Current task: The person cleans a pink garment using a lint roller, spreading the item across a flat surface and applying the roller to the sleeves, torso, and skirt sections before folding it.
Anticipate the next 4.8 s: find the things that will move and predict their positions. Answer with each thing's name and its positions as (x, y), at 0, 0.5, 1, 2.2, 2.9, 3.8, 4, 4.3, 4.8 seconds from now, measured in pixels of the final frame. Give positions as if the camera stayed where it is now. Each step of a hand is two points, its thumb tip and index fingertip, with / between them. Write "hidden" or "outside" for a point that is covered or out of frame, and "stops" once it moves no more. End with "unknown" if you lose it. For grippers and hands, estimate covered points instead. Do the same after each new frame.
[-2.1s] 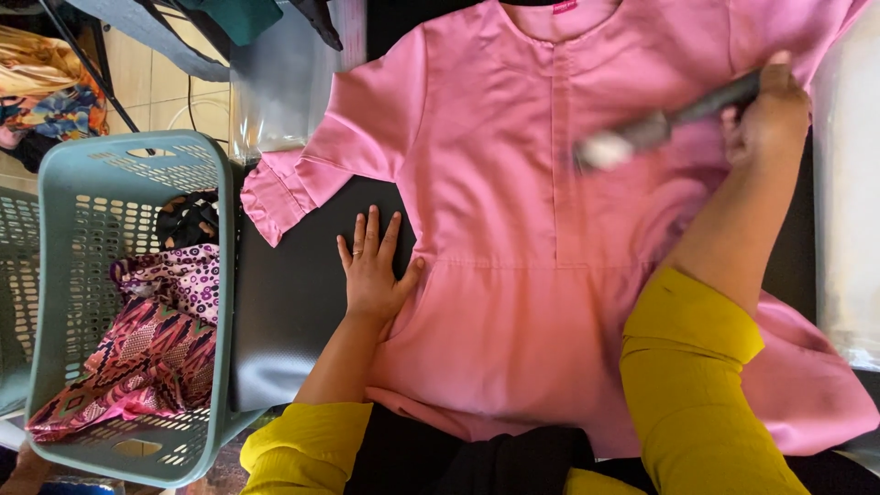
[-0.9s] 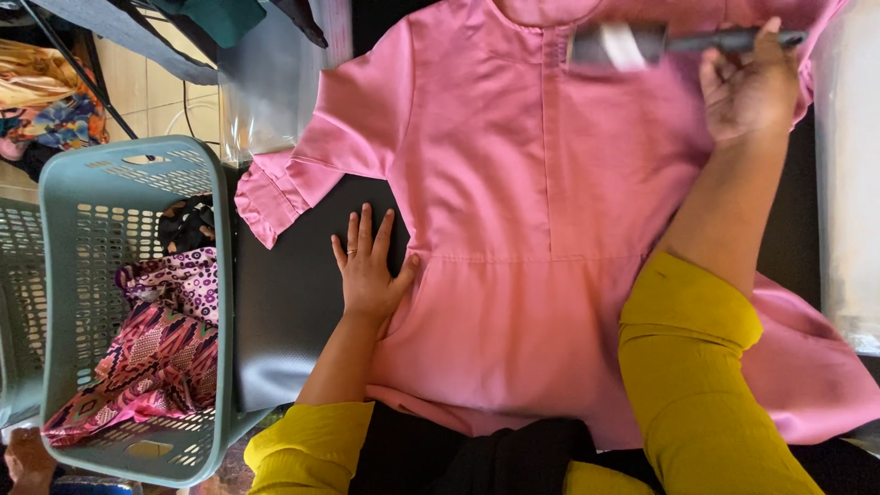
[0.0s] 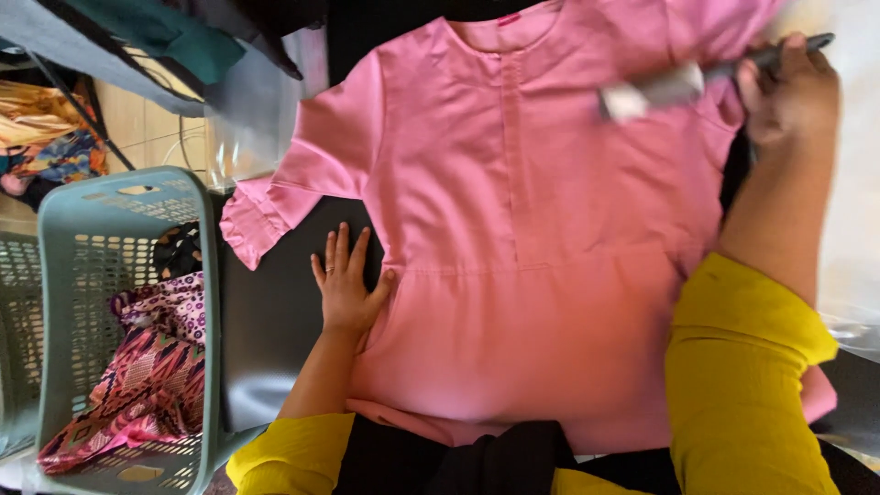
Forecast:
pink dress: (529, 234) (520, 235) (519, 237) (521, 246) (546, 248) (539, 238) (534, 238) (532, 249) (522, 272)
lint roller with dark handle: (701, 77) (690, 76) (695, 84) hidden (460, 325) (478, 287) (445, 376) (494, 262) (521, 248)
left hand: (391, 273)/(365, 230) (389, 269)/(363, 228) (388, 271)/(363, 229) (389, 280)/(366, 241) (397, 296)/(380, 269) (379, 290)/(372, 288) (376, 290)/(369, 285) (366, 296)/(352, 285) (370, 310)/(359, 310)

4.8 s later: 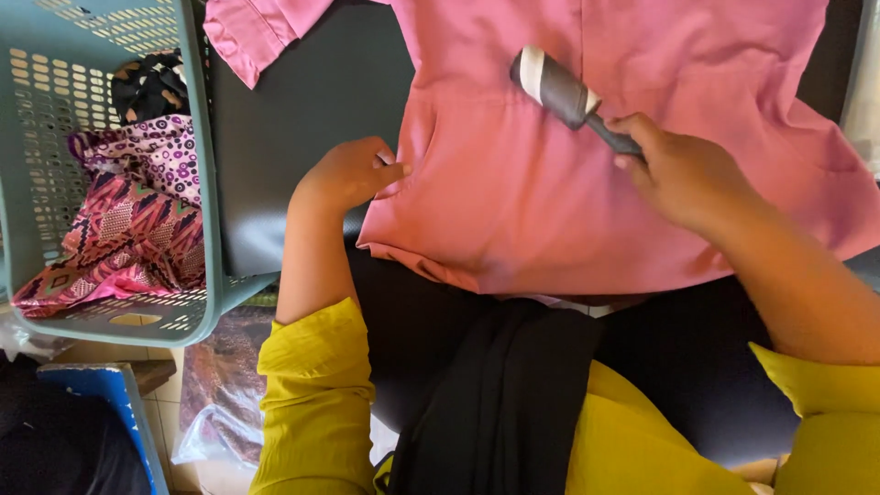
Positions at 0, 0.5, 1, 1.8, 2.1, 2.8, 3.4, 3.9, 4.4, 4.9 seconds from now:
pink dress: (577, 138) (589, 105) (576, 89) (576, 89) (566, 86) (546, 113) (543, 122) (541, 104) (549, 90) (550, 87)
lint roller with dark handle: (580, 110) (592, 136) (604, 119) (591, 228) (616, 198) (592, 178) (614, 120) (617, 105) (684, 63) (709, 90)
left hand: (399, 174)/(384, 174) (370, 184)/(369, 186) (391, 151)/(369, 166) (391, 148)/(375, 154) (386, 143)/(370, 157) (368, 163)/(352, 171) (367, 163)/(355, 166) (365, 160)/(356, 160) (371, 143)/(352, 158) (378, 135)/(357, 149)
right hand: (610, 173)/(606, 145) (649, 175)/(630, 162) (660, 158)/(641, 148) (648, 226)/(624, 212) (684, 206)/(657, 196) (650, 205)/(631, 183) (657, 167)/(640, 134) (655, 150)/(647, 117) (730, 120)/(707, 92) (769, 136)/(738, 112)

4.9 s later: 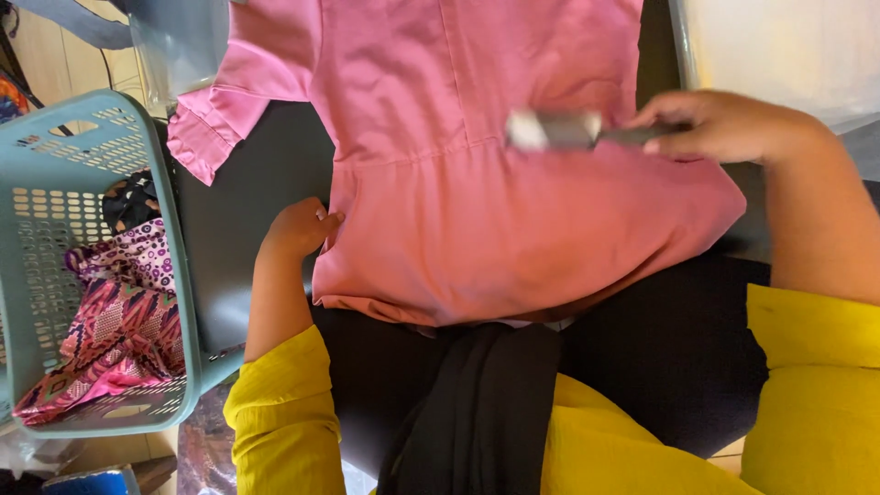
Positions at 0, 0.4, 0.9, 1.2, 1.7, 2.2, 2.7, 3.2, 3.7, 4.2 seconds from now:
lint roller with dark handle: (594, 132) (614, 192) (621, 154) (648, 221) (707, 214) (711, 207) (710, 198) (701, 197) (666, 158) (821, 9)
left hand: (335, 215)/(319, 230) (337, 216)/(318, 231) (337, 213)/(319, 229) (337, 211)/(321, 227) (337, 212)/(320, 228) (333, 215)/(319, 232) (335, 215)/(321, 234) (331, 215)/(318, 237) (329, 216)/(317, 234) (322, 193)/(311, 194)
right hand: (648, 160)/(624, 144) (677, 188)/(651, 181) (670, 146)/(664, 150) (678, 192)/(678, 196) (753, 186)/(739, 181) (765, 178)/(751, 171) (764, 171)/(747, 163) (752, 168)/(729, 154) (732, 153)/(710, 144) (841, 49)/(865, 17)

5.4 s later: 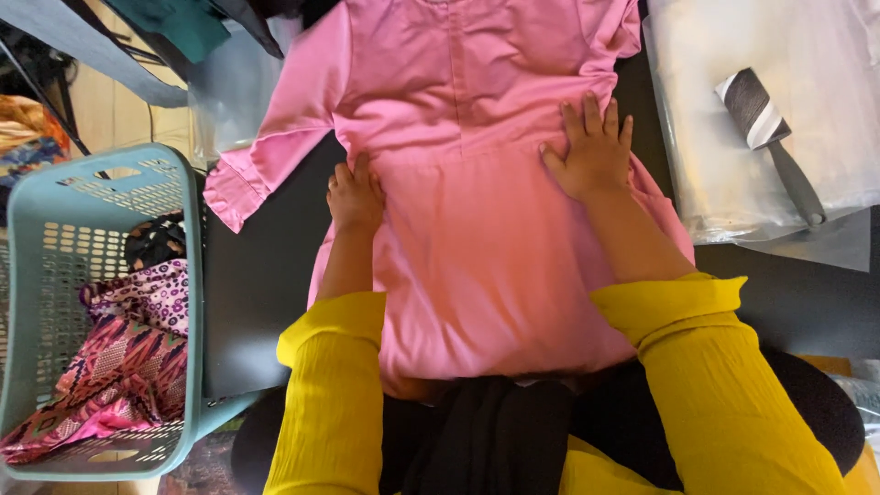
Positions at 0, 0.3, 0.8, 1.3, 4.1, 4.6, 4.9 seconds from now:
pink dress: (470, 186) (476, 177) (497, 194) (487, 197) (446, 152) (458, 189) (431, 192)
left hand: (374, 172)/(361, 150) (347, 249)/(327, 204) (348, 342)/(331, 342) (319, 325)/(330, 323) (174, 22)/outside (247, 300)/(208, 289) (152, 326)/(151, 323)
right hand: (549, 146)/(568, 101) (581, 175)/(586, 135) (732, 265)/(716, 256) (696, 266)/(680, 262) outside (689, 265)/(688, 260) (637, 255)/(633, 257)

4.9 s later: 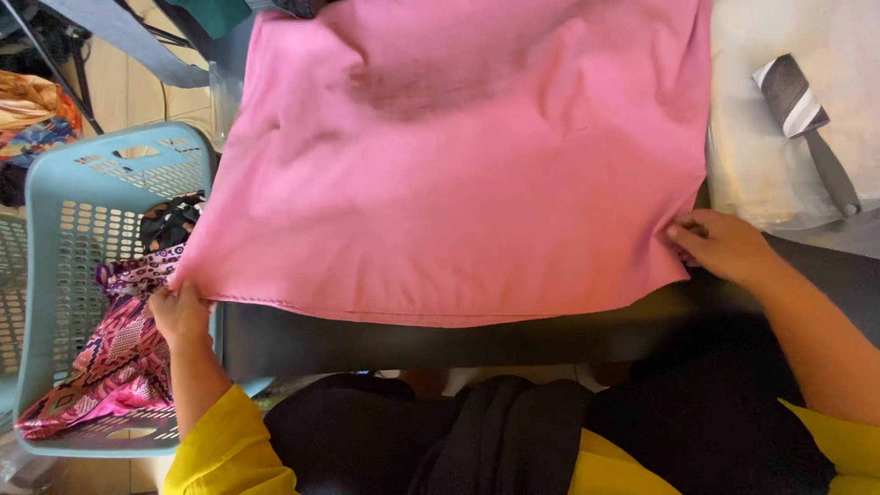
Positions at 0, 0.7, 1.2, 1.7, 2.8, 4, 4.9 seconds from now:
pink dress: (467, 165) (457, 136) (447, 132) (443, 134) (463, 130) (517, 144) (506, 136)
lint roller with dark handle: (806, 127) (806, 127) (806, 127) (806, 127) (806, 127) (806, 127) (815, 85)
left hand: (187, 293)/(185, 291) (329, 274)/(327, 253) (326, 276)/(319, 252) (324, 274)/(316, 246) (325, 274)/(313, 250) (316, 277)/(312, 265) (320, 280)/(319, 272)
right hand: (672, 230)/(666, 234) (654, 170)/(653, 156) (620, 142)/(647, 112) (615, 139)/(619, 129) (736, 78)/(742, 48) (775, 159)/(816, 143) (798, 130)/(818, 138)

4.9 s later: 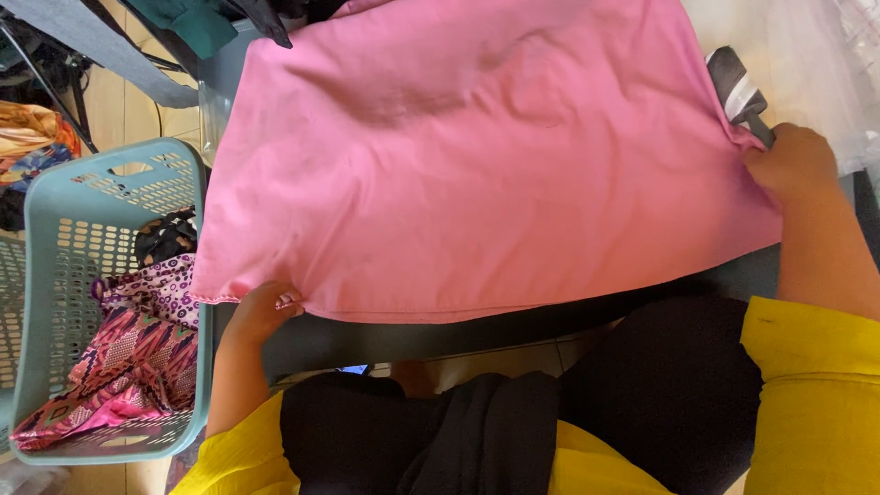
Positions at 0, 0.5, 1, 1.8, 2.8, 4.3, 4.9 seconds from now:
pink dress: (474, 162) (513, 166) (504, 158) (433, 162) (426, 166) (436, 173) (442, 171)
lint roller with dark handle: (748, 110) (743, 82) (738, 57) (308, 194) (357, 166) (328, 94) (385, 41)
left hand: (301, 308)/(300, 300) (334, 329)/(338, 320) (266, 293)/(253, 275) (311, 313)/(265, 251) stops

